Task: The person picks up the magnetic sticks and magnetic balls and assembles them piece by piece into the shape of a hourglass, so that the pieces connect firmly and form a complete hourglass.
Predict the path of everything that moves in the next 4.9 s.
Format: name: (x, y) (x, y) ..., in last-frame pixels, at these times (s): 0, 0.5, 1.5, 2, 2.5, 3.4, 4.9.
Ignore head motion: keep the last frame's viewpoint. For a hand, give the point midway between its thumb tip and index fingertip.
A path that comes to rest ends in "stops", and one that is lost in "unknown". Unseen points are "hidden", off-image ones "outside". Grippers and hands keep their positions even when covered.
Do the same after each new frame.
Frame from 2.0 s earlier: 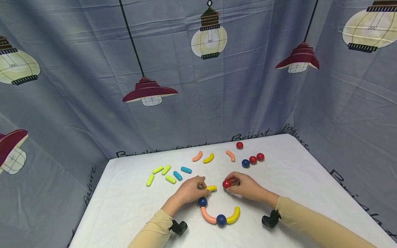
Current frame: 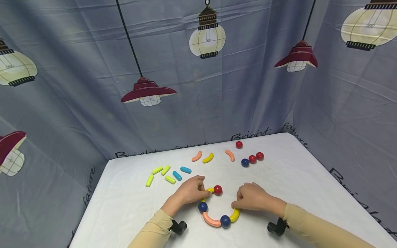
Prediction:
magnetic assembly of curved yellow and pink sticks and blue balls: (218, 209) (218, 203) (218, 203) stops
red magnetic ball: (218, 190) (215, 187) (216, 187) (218, 187) (225, 187) (230, 192) (230, 193)
left hand: (210, 196) (211, 196) (213, 193) (213, 195) (211, 195) (196, 181) (152, 181)
right hand: (242, 207) (234, 191) (229, 193) (224, 186) (229, 188) (235, 194) (234, 194)

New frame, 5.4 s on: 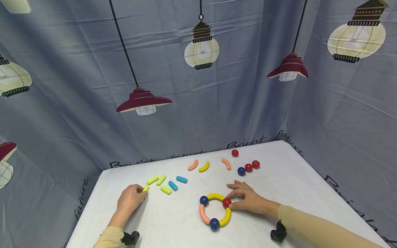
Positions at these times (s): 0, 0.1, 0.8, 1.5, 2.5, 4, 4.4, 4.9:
lime green straight magnetic stick: (145, 189) (145, 190) (146, 192) (155, 185) (188, 186) (192, 189) (196, 190) (201, 192)
left hand: (146, 193) (146, 194) (146, 196) (158, 187) (193, 189) (196, 191) (201, 193) (206, 194)

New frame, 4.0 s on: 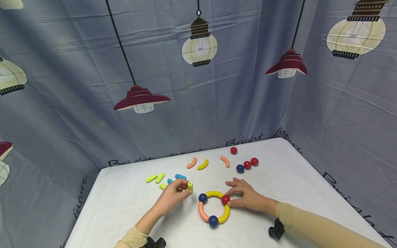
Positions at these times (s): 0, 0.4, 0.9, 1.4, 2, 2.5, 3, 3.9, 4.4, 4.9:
magnetic assembly of curved yellow and pink sticks and blue balls: (214, 207) (214, 207) (214, 207) (214, 207) (214, 207) (214, 207) (214, 207) (212, 201) stops
red magnetic ball: (226, 200) (226, 200) (226, 200) (226, 200) (226, 200) (226, 200) (225, 200) (225, 199) (222, 204) (215, 212)
lime green straight magnetic stick: (190, 187) (194, 188) (200, 190) (200, 191) (201, 191) (201, 192) (201, 192) (205, 181) (212, 177) (221, 183)
left hand: (195, 189) (200, 190) (205, 192) (206, 193) (207, 195) (204, 209) (211, 212) (206, 206) (202, 200) (202, 194)

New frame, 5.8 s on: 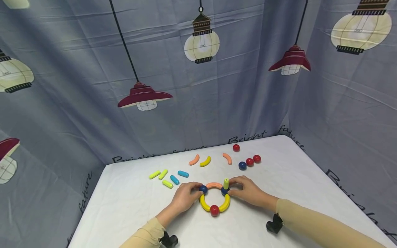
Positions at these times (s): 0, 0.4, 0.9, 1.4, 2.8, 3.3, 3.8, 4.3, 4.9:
lime green straight magnetic stick: (167, 184) (167, 184) (167, 184) hidden (168, 188) (168, 190) (170, 188) (178, 185) (189, 182)
left hand: (206, 190) (206, 190) (204, 188) (182, 180) (172, 190) (172, 192) (175, 190) (183, 187) (194, 185)

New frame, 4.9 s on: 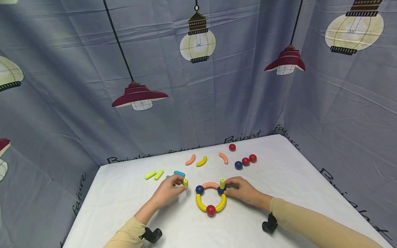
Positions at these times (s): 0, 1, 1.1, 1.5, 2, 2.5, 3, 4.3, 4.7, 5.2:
red magnetic ball: (211, 210) (211, 210) (211, 210) (211, 210) (211, 210) (211, 210) (209, 208) (198, 192) (200, 192) (202, 193)
lime green straight magnetic stick: (222, 183) (222, 183) (222, 183) (222, 183) (222, 183) (222, 183) (223, 184) (218, 202) (219, 203) (222, 203)
lime green straight magnetic stick: (185, 183) (197, 183) (197, 183) (198, 183) (198, 183) (198, 183) (199, 182) (218, 178) (221, 178) (223, 178)
left hand: (190, 185) (202, 184) (202, 185) (202, 184) (202, 190) (207, 203) (207, 202) (201, 193) (203, 193) (205, 193)
right hand: (227, 189) (227, 189) (227, 189) (227, 189) (227, 189) (227, 189) (227, 189) (225, 206) (231, 185) (227, 183)

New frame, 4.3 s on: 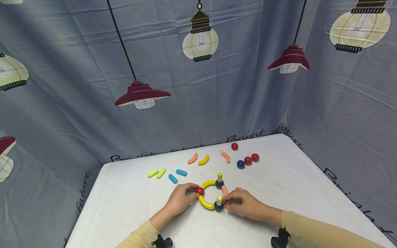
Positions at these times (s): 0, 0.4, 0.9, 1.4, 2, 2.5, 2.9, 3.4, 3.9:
left hand: (203, 192) (205, 192) (207, 192) (187, 177) (163, 172) (158, 170) (156, 172) (156, 173) (153, 175)
right hand: (227, 205) (233, 184) (229, 182) stops

